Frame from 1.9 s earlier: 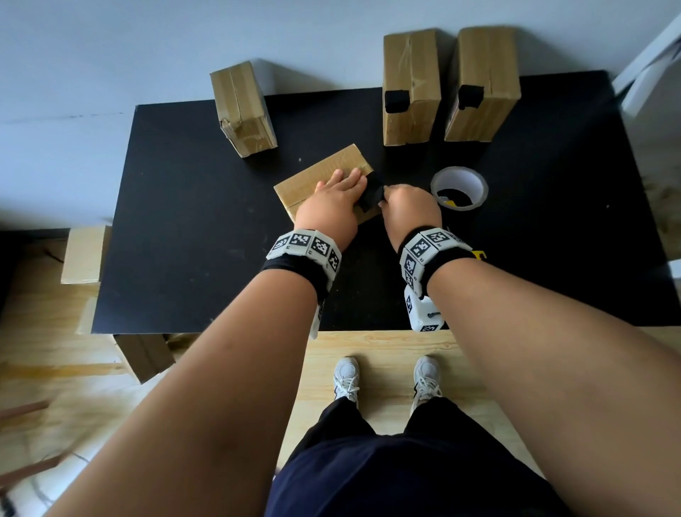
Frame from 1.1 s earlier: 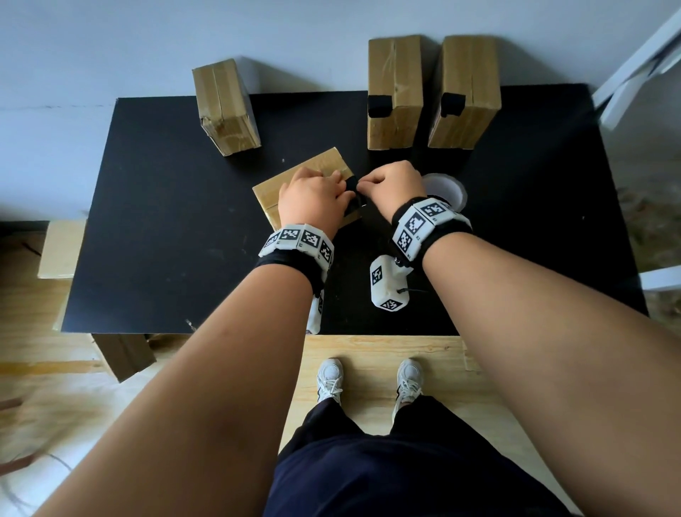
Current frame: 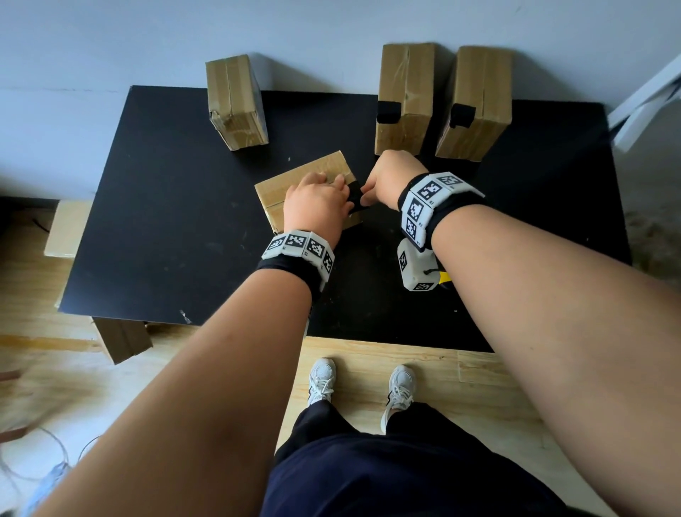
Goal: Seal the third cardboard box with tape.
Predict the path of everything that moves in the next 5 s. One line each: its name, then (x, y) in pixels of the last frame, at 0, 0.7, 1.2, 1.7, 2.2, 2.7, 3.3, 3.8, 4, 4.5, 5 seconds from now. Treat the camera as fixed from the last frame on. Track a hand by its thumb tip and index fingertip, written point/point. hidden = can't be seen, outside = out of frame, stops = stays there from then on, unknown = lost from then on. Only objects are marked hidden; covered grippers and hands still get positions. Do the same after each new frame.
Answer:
brown cardboard box: (306, 194) (306, 195) (298, 200) (297, 198) (298, 198) (312, 181) (340, 174) (342, 168) stops
left hand: (348, 198)/(340, 179) (336, 207)/(348, 177) (328, 214)/(329, 191) (327, 208)/(328, 190) (322, 211)/(327, 188) (313, 203)/(328, 186) (318, 195)/(317, 196) (318, 190)/(314, 198) (319, 188)/(311, 185) (314, 182)/(315, 177) (320, 196)/(311, 187)
right hand: (358, 196)/(365, 186) (354, 208)/(370, 202) (344, 203)/(340, 181) (338, 210)/(349, 197) (340, 212)/(350, 191) (355, 182)/(350, 154) (342, 195)/(372, 178) (345, 189)/(367, 179) (344, 188)/(367, 177) (344, 186)/(367, 180) (344, 189)/(367, 186)

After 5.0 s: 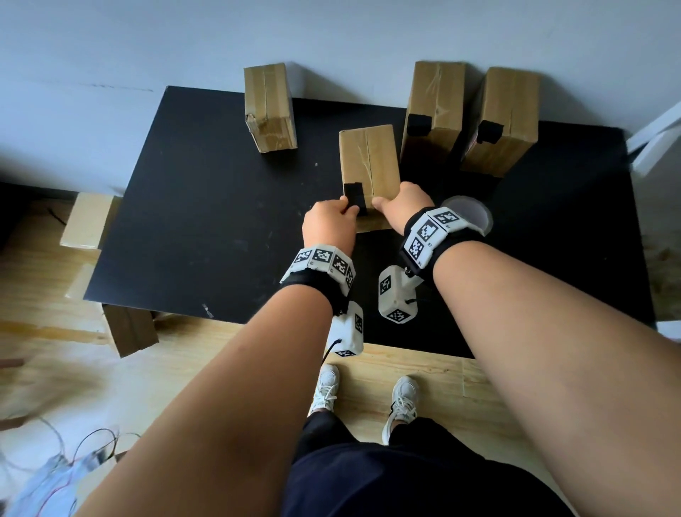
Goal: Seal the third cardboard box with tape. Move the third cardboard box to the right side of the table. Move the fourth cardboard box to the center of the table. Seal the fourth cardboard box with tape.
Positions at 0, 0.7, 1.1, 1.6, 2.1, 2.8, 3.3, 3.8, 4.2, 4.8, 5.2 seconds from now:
brown cardboard box: (369, 174) (368, 175) (369, 175) (364, 160) (365, 106) stops
brown cardboard box: (270, 108) (270, 108) (270, 108) (270, 108) (270, 108) (266, 99) (273, 116) (299, 191) (334, 229) (346, 215) (345, 207)
left hand: (351, 200)/(341, 192) (352, 211)/(336, 218) (332, 216)/(337, 222) (334, 189)/(342, 177) (329, 133)/(336, 112) (250, 108)/(257, 91) (241, 129)/(255, 123) (278, 197)/(273, 184) (340, 261)/(348, 241) (358, 239)/(376, 203) (366, 228)/(371, 189)
right hand: (374, 195)/(395, 194) (374, 193)/(393, 194) (373, 192)/(396, 195) (383, 186)/(391, 188) (380, 136)/(394, 122) (314, 96)/(316, 79) (284, 134)/(296, 124) (317, 190)/(324, 178) (385, 225)/(373, 202) (431, 219)/(419, 205) (456, 256)/(458, 227)

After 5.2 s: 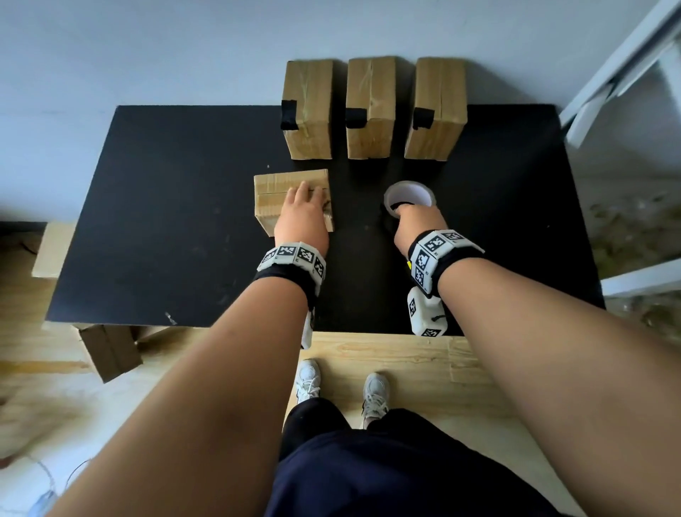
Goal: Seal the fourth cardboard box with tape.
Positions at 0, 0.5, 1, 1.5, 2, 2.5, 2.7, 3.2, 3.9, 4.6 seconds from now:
roll of black tape: (409, 203) (400, 201) (364, 225) (362, 245) (365, 233) (363, 226) (354, 219) (351, 207) stops
left hand: (313, 219)/(315, 181) (335, 205)/(337, 187) (340, 222)/(336, 223) (339, 239)/(337, 242) (326, 220)/(330, 229) (320, 215)/(324, 224) (309, 207)/(300, 224) (309, 202)/(297, 209) (313, 200)/(301, 211) (313, 212)/(321, 194)
right hand: (403, 237)/(404, 210) (404, 211)/(402, 206) (376, 231)/(372, 223) (363, 240)/(372, 239) (349, 219)/(363, 223) (342, 217)/(362, 215) (333, 208)/(354, 207) (328, 193)/(349, 192) stops

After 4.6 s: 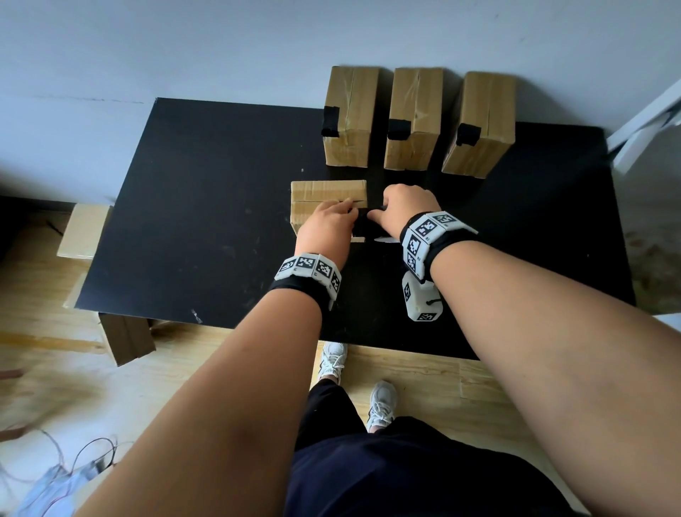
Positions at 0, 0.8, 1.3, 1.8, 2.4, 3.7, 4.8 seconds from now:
yellow and black utility knife: hidden hidden hidden hidden hidden (437, 210) (379, 233)
left hand: (349, 223)/(357, 206) (357, 227)/(352, 209) (349, 234)/(360, 203) (343, 227)/(361, 204) (370, 206)/(359, 211) (351, 234)/(364, 209) (337, 236)/(363, 205)
right hand: (368, 209)/(386, 208) (372, 206)/(383, 216) (379, 205)/(386, 215) (370, 210)/(382, 216) (424, 197)/(418, 193) (435, 212)/(433, 215) (382, 241)/(383, 210)

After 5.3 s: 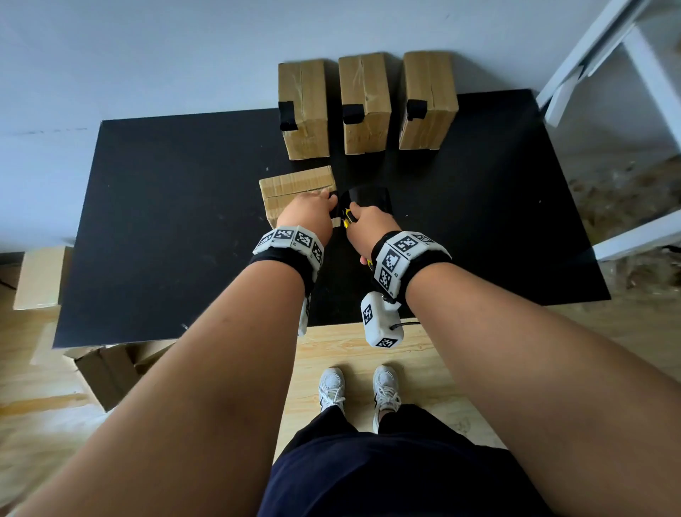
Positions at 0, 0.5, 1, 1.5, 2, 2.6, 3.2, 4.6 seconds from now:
brown cardboard box: (298, 198) (298, 197) (300, 197) (300, 199) (300, 199) (300, 200) (299, 200) (287, 210)
roll of black tape: (369, 203) (369, 203) (397, 215) (399, 211) (399, 211) (394, 236) (386, 197) (388, 198)
yellow and black utility knife: (350, 223) (367, 247) (402, 215) (446, 185) (436, 224) hidden hidden (409, 214)
left hand: (315, 224)/(331, 196) (310, 221)/(330, 199) (315, 221)/(332, 194) (321, 221)/(333, 190) (321, 217)/(333, 185) (316, 218)/(332, 187) (314, 200)/(327, 191) (316, 214)/(314, 188)
right hand: (359, 229)/(354, 202) (361, 231)/(354, 217) (383, 221)/(371, 193) (422, 192)/(427, 164) (424, 245)/(422, 215) (397, 210)/(400, 195) (386, 206)/(390, 203) (334, 218)/(335, 197)

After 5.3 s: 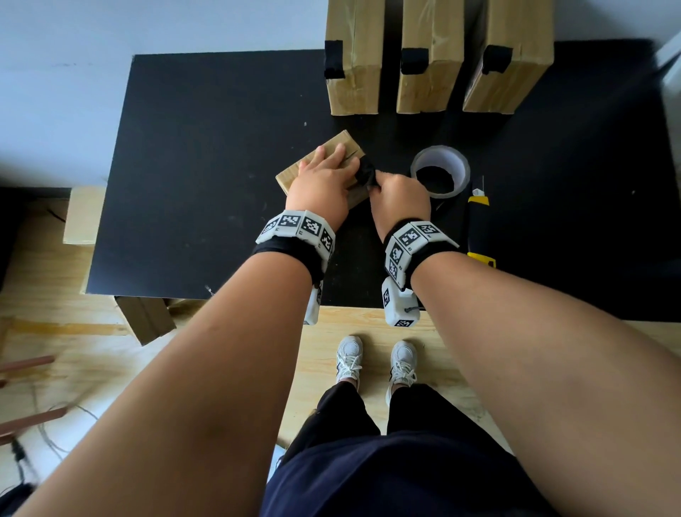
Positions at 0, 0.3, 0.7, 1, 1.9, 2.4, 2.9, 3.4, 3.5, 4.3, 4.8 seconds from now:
left hand: (347, 184)/(357, 152) (342, 187)/(357, 152) (358, 160)/(359, 159) (363, 162)/(349, 157) (369, 169)/(354, 167) (365, 173)/(356, 164) (365, 174)/(355, 164) (364, 177)/(355, 163) (364, 177)/(355, 163) (359, 179)/(352, 166) (349, 182)/(358, 162)
right hand: (378, 181)/(371, 181) (383, 195)/(377, 167) (392, 172)/(383, 164) (395, 171)/(378, 166) (385, 168)/(373, 169) (382, 173)/(373, 169) (380, 173)/(374, 168) (378, 165)/(371, 169) (373, 165)/(370, 168) (370, 174)/(374, 170) (376, 143)/(359, 125)

